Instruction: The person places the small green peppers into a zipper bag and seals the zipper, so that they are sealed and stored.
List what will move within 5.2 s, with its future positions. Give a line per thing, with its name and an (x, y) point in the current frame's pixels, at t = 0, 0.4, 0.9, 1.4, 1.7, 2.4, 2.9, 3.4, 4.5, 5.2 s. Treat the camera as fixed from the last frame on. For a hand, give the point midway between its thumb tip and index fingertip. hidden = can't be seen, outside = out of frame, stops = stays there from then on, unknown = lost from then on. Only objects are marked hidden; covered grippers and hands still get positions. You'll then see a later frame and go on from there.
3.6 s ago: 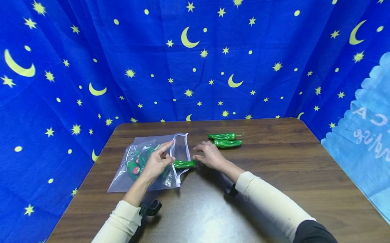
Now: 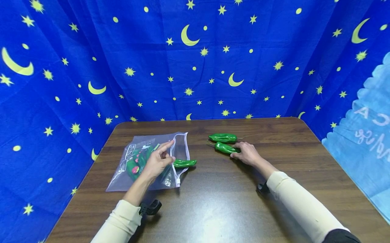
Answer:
small green pepper: (184, 163) (184, 163) (184, 163) (184, 163) (184, 163) (184, 163) (182, 163) (178, 165) (177, 171) (177, 168)
small green pepper: (227, 149) (227, 150) (225, 157) (218, 161) (216, 163) (211, 164) (208, 164) (201, 165) (191, 167) (184, 162)
right hand: (230, 151) (232, 152) (230, 158) (223, 164) (220, 166) (215, 168) (212, 167) (205, 168) (194, 170) (187, 163)

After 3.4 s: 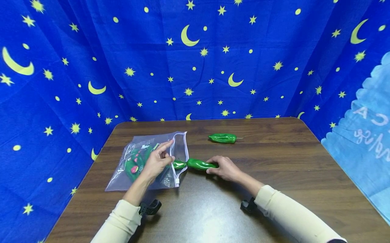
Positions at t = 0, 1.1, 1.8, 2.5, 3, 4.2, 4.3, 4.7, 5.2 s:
small green pepper: (201, 165) (190, 167) (184, 162) (181, 159) (178, 160) stops
right hand: (205, 168) (194, 170) (187, 163) (182, 160) (178, 161) (204, 143) (207, 141) (218, 139) (225, 137)

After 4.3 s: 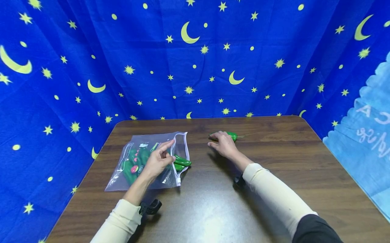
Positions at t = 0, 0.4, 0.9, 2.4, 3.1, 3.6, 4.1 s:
small green pepper: (225, 136) (225, 136) (223, 137) (222, 139) (217, 149) (211, 159) (207, 163)
right hand: (208, 140) (218, 137) (226, 136) (229, 140) (225, 150) (220, 158) (215, 162)

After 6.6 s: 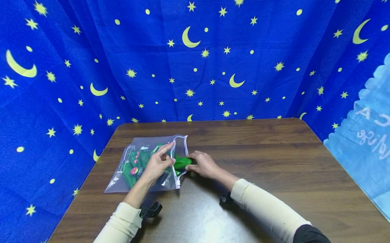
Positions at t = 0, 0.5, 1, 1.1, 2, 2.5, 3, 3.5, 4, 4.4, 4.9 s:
small green pepper: (177, 173) (177, 173) (177, 173) (177, 173) (177, 173) (177, 173) (177, 173) (177, 173) (177, 173) (176, 167) (177, 164)
small green pepper: (181, 163) (177, 161) (174, 162) (174, 163) (174, 163) (174, 163) (174, 163) (172, 160) (168, 157) hidden hidden
right hand: (185, 163) (179, 161) (176, 161) (177, 161) (192, 167) (193, 174) (191, 174) (185, 168) (181, 162) (178, 159) (181, 159)

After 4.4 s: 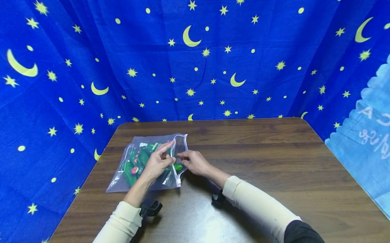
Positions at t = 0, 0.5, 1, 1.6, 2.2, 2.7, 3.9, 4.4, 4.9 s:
left hand: (173, 150) (172, 150) (173, 150) (173, 150) (173, 151) (172, 152) (171, 194) (173, 201) (176, 198)
right hand: (178, 158) (182, 158) (188, 164) (179, 164) (184, 164) (189, 167) (183, 187) (180, 192) (178, 190)

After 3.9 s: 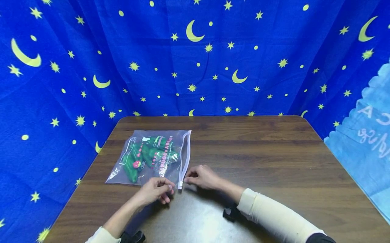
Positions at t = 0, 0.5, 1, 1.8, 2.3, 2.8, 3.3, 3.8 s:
left hand: (171, 187) (173, 195) (176, 192) (177, 184) (177, 185) (178, 188) (179, 190) (186, 193)
right hand: (183, 181) (180, 186) (178, 184) (178, 180) (181, 173) (185, 151) (189, 137) (194, 137)

